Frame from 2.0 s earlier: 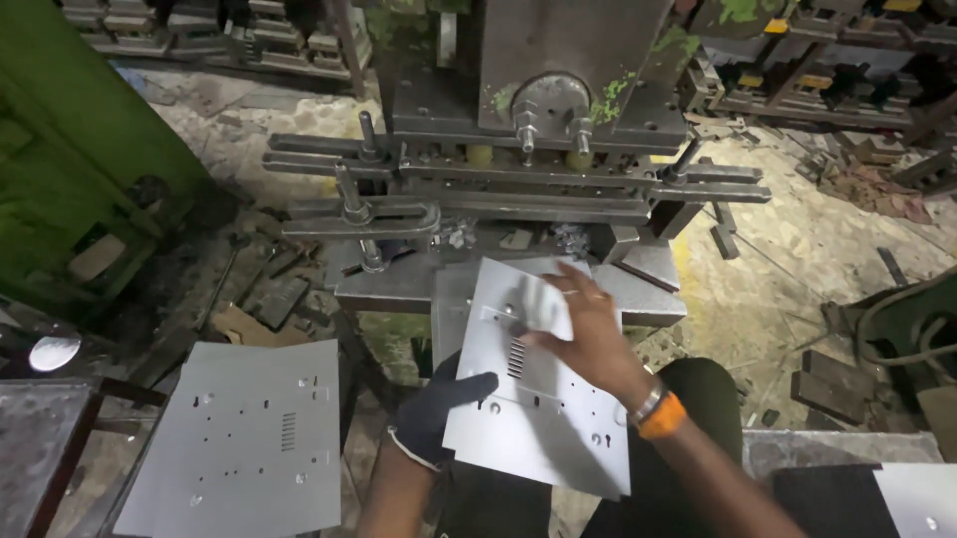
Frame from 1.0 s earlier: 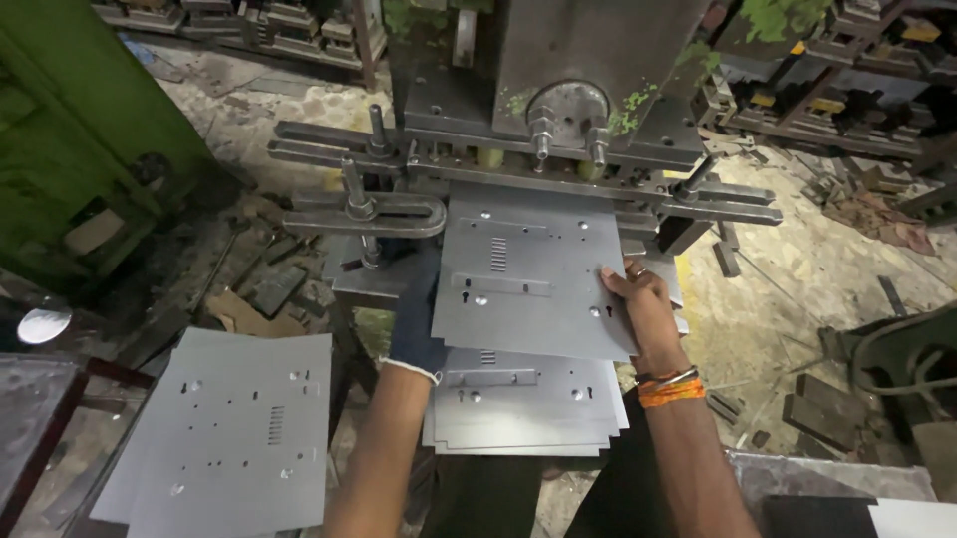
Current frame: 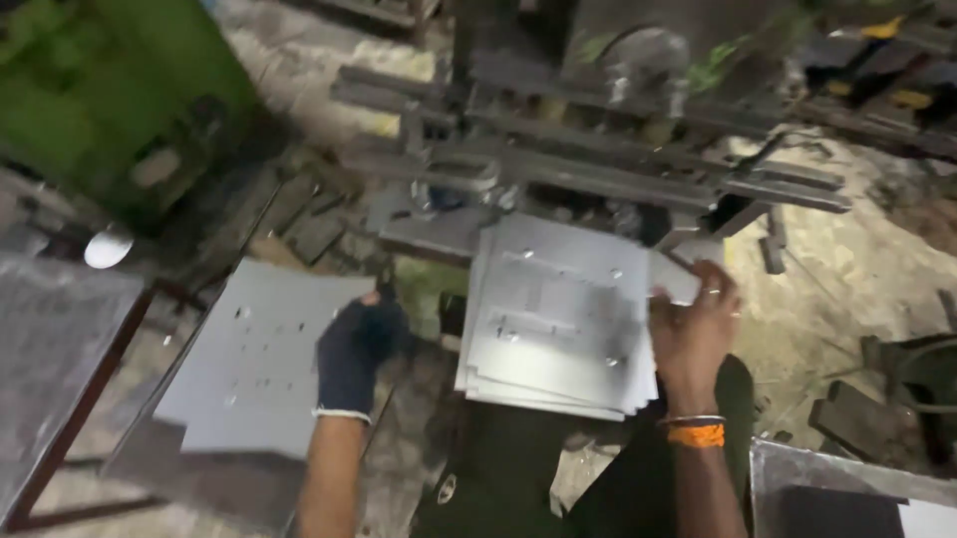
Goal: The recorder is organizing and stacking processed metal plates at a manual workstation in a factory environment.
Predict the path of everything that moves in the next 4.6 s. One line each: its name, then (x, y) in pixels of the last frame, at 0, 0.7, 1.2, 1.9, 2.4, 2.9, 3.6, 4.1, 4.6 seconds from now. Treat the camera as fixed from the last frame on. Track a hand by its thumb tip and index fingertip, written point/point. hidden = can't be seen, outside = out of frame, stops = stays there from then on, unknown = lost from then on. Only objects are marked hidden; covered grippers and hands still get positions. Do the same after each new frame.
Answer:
perforated metal plate: (269, 359) (292, 372) (483, 337) (578, 245) (579, 251) (557, 288) (591, 317) (578, 252) (571, 246)
left hand: (369, 307)/(381, 313) (205, 375)/(183, 382) (422, 330)/(416, 295) (520, 227)/(523, 220) (515, 229)/(516, 225) (485, 248)/(523, 249) (536, 309)/(552, 288) (524, 219)/(531, 216) (466, 225)/(482, 218)
right hand: (653, 298)/(687, 267) (347, 420)/(349, 404) (564, 356)/(580, 333) (648, 258)/(641, 257) (644, 262)/(636, 258) (623, 299)/(634, 290) (649, 302)/(688, 281) (652, 261)/(643, 248) (646, 256)/(641, 239)

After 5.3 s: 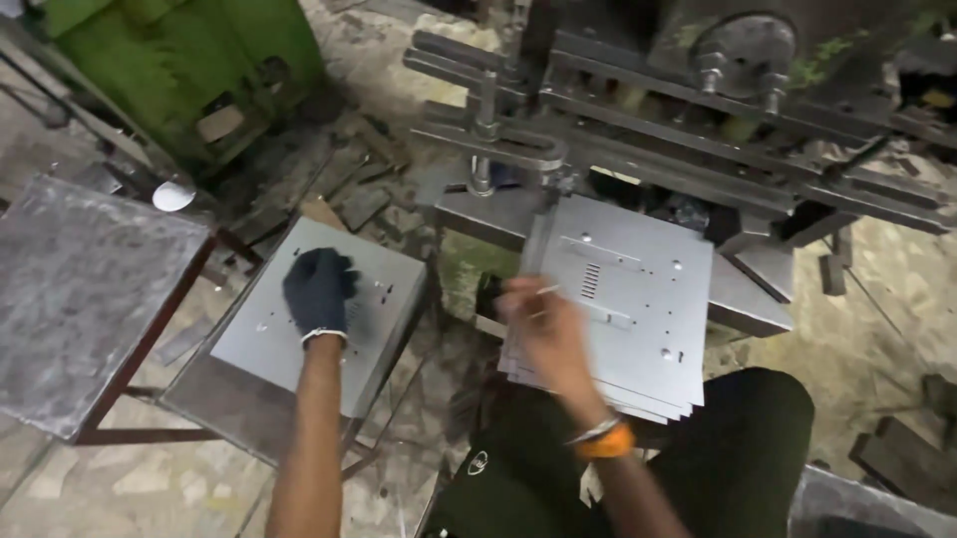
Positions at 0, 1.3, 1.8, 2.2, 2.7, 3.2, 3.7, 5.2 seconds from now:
perforated metal plate: (321, 314) (318, 326) (321, 321) (320, 324) (320, 328) (465, 318) (650, 240) (613, 287)
left hand: (330, 252)/(340, 250) (243, 345)/(227, 369) (226, 327)/(210, 363) (230, 333)/(204, 371) (251, 334)/(243, 363) (373, 356)/(395, 331) (572, 237)/(579, 235) (515, 239)/(570, 236)
right hand: (512, 301)/(513, 287) (386, 389)/(385, 381) (387, 382)/(394, 376) (389, 381)/(395, 376) (392, 388)/(396, 375) (546, 356)/(553, 343) (733, 288)/(724, 269) (694, 290)/(702, 265)

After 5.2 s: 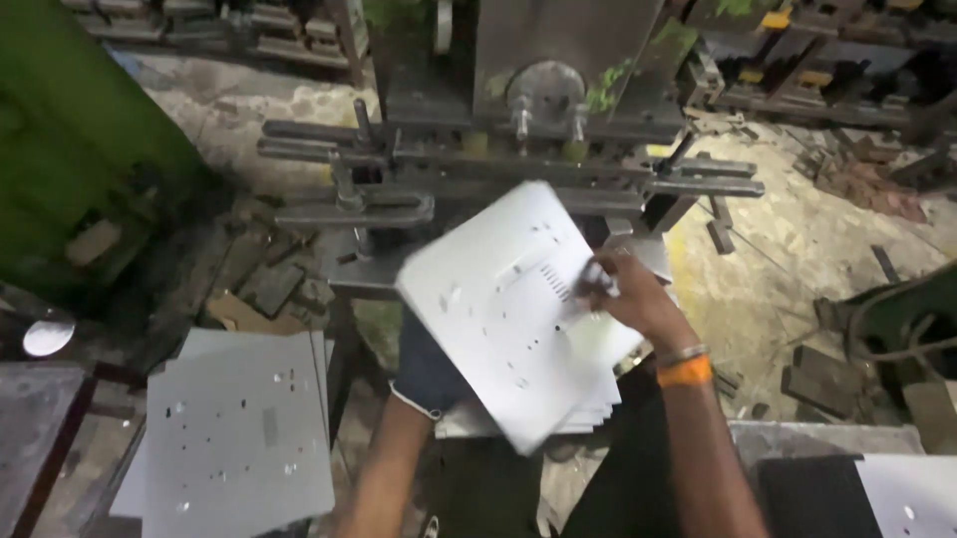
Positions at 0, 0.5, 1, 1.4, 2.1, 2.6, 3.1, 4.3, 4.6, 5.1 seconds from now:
perforated metal plate: (516, 314) (541, 333) (535, 257) (520, 262) (488, 369) stops
perforated metal plate: (239, 433) (239, 433) (239, 433) (239, 433) (239, 433) (241, 435) (234, 426) (524, 268) (515, 261) (517, 262)
left hand: (409, 295)/(461, 278) (504, 351)/(513, 322) (473, 253)/(484, 244) (441, 247)/(451, 250) (341, 311)/(346, 318) (130, 464)/(112, 476) (112, 455)/(107, 503) (457, 268)/(463, 270) (444, 255)/(449, 258) (444, 254)/(452, 249)
right hand: (583, 298)/(586, 273) (533, 337)/(566, 270) (603, 263)/(594, 245) (593, 264)/(587, 255) (601, 300)/(618, 273) (334, 456)/(331, 441) (324, 461)/(325, 467) (592, 271)/(591, 272) (583, 264)/(581, 265) (584, 265)/(584, 275)

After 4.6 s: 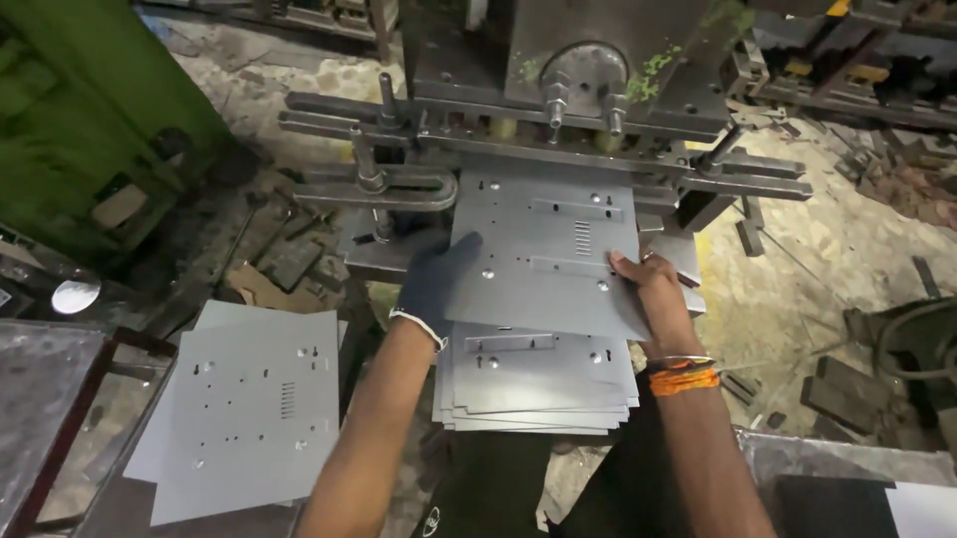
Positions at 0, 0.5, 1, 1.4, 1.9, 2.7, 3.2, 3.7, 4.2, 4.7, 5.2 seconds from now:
perforated metal plate: (546, 250) (550, 251) (521, 318) (556, 338) (563, 266) (552, 260) (551, 261) (534, 360) stops
perforated metal plate: (251, 414) (251, 414) (251, 414) (251, 414) (251, 414) (251, 414) (251, 414) (251, 414) (263, 411) (266, 402) (259, 406)
left hand: (475, 240)/(479, 243) (476, 240)/(483, 235) (443, 284)/(499, 279) (489, 361)/(514, 318) (497, 255)/(503, 247) (439, 261)/(455, 262) (421, 272)/(435, 262) (299, 345)/(308, 338) (189, 453)/(157, 462) (178, 422)/(160, 460) (143, 411)/(157, 452)
right hand: (617, 257)/(614, 258) (617, 258)/(615, 268) (578, 289)/(583, 239) (530, 315)/(564, 240) (638, 259)/(634, 264) (623, 254)/(621, 259) (621, 249)/(627, 238) (566, 298)/(571, 273) (354, 433)/(366, 408) (352, 442)/(351, 435) (325, 453)/(329, 423)

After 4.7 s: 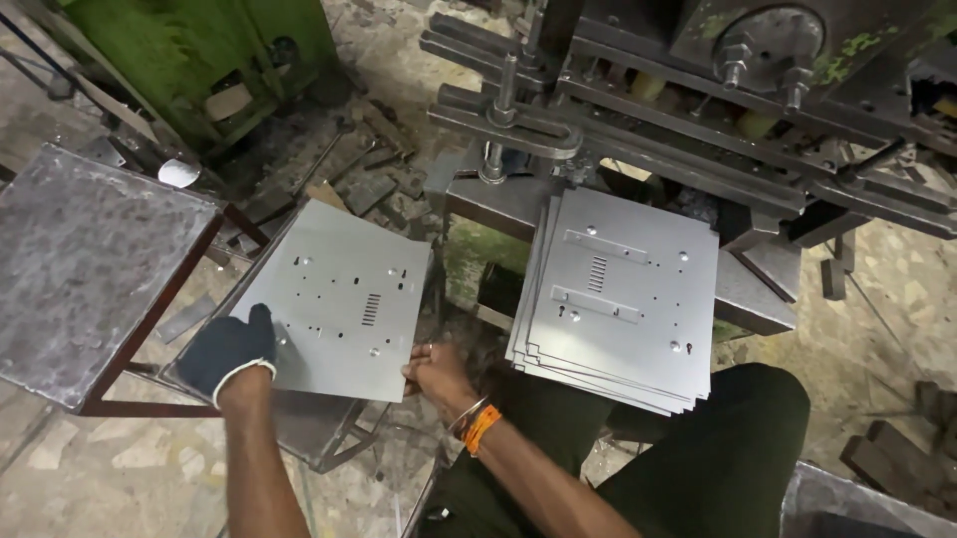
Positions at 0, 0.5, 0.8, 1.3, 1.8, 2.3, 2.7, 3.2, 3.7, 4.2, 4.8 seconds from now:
perforated metal plate: (341, 306) (347, 304) (481, 282) (670, 226) (663, 218) (666, 220) (656, 261) (663, 308) (674, 235) (661, 220) (665, 213)
left hand: (260, 305)/(236, 335) (243, 284)/(242, 325) (378, 303)/(368, 300) (591, 222)/(596, 218) (583, 189)/(581, 193) (580, 188)/(580, 196) (558, 208)/(591, 211) (621, 300)/(632, 286) (623, 199)/(628, 194) (598, 167)/(616, 169) (593, 200)/(595, 199)
right hand: (404, 365)/(404, 359) (393, 364)/(398, 339) (551, 334)/(558, 318) (745, 265)/(742, 246) (734, 249)/(728, 238) (734, 248)/(728, 240) (699, 279)/(733, 268) (634, 286)/(671, 214) (741, 268)/(727, 262) (741, 225)/(731, 231) (731, 225)/(723, 234)

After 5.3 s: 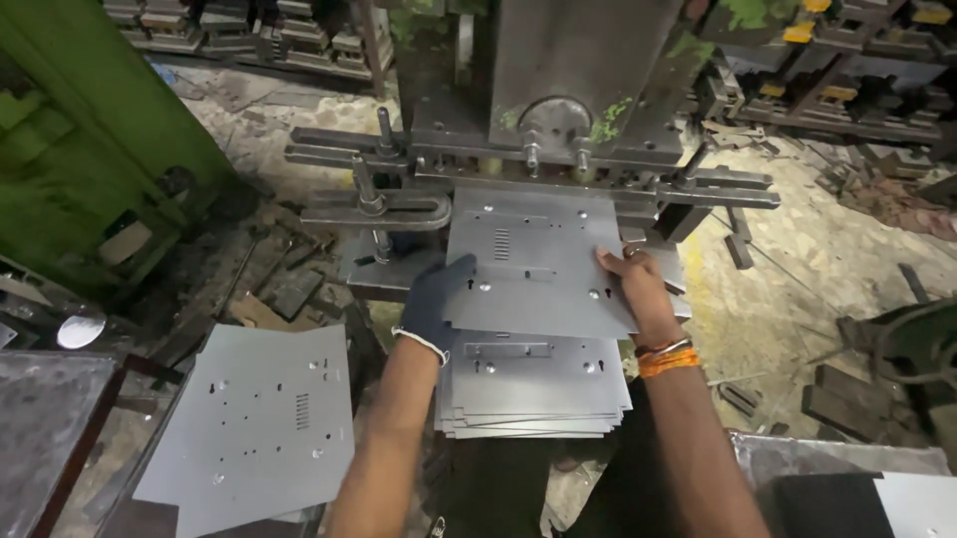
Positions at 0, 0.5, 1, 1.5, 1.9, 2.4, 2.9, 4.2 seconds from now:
perforated metal plate: (538, 259) (536, 322) (530, 339) (533, 392) stops
perforated metal plate: (266, 423) (266, 423) (266, 423) (266, 423) (259, 452) (272, 448) (521, 340) (545, 278)
left hand: (469, 260)/(474, 259) (459, 315)/(445, 299) (474, 337)/(425, 309) (454, 350)/(414, 333) (235, 444)/(188, 443) (203, 461)/(224, 471) (463, 347)/(465, 333) (473, 260)/(478, 251)
right hand: (601, 252)/(602, 264) (610, 296)/(631, 273) (591, 338)/(586, 338) (577, 340)/(599, 313) (353, 458)/(359, 431) (354, 492)/(345, 481) (612, 357)/(605, 330) (606, 282)/(616, 275)

